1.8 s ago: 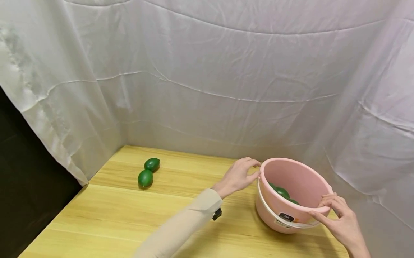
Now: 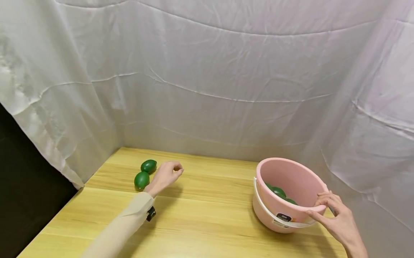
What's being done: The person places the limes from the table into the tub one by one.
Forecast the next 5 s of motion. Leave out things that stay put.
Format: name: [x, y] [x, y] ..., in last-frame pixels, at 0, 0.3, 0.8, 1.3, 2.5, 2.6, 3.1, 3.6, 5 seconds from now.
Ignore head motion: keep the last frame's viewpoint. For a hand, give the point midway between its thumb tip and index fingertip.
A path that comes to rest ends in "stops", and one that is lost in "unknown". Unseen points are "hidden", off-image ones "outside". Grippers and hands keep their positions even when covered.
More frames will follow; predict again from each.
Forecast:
green lime: [142, 181] [142, 181] [144, 178] [145, 177] [151, 174] [153, 173] [170, 168] [192, 165] [244, 163]
left hand: [185, 171] [173, 170] [157, 173] [150, 176] [156, 175] [158, 174] [176, 169] [197, 167] [250, 163]

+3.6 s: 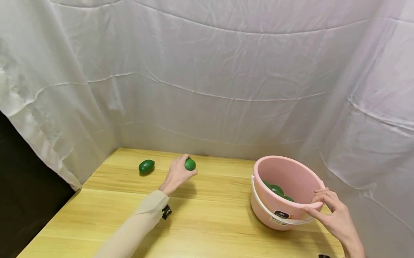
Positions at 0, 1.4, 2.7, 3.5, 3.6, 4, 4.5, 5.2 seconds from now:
green lime: [190, 165] [241, 162] [271, 170] [286, 188] stops
left hand: [195, 166] [248, 162] [275, 168] [266, 167] [263, 166] [253, 167] [231, 168] [198, 162]

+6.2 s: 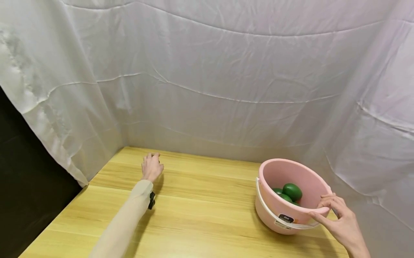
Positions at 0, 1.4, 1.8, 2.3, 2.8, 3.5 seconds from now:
green lime: hidden [155, 166] [159, 165] [171, 164] [188, 160] [224, 159]
left hand: [162, 159] [158, 167] [163, 167] [175, 167] [193, 162] [229, 161]

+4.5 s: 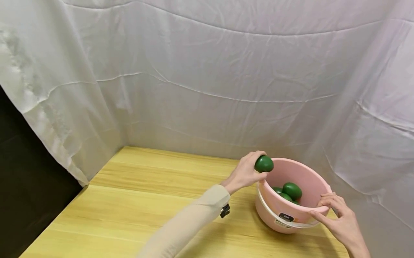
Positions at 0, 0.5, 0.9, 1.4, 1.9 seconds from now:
green lime: [264, 165] [271, 169] [277, 183] stops
left hand: [268, 164] [274, 168] [274, 167] [267, 169] [242, 167]
right hand: [315, 211] [315, 211] [316, 211] [313, 206] [307, 196]

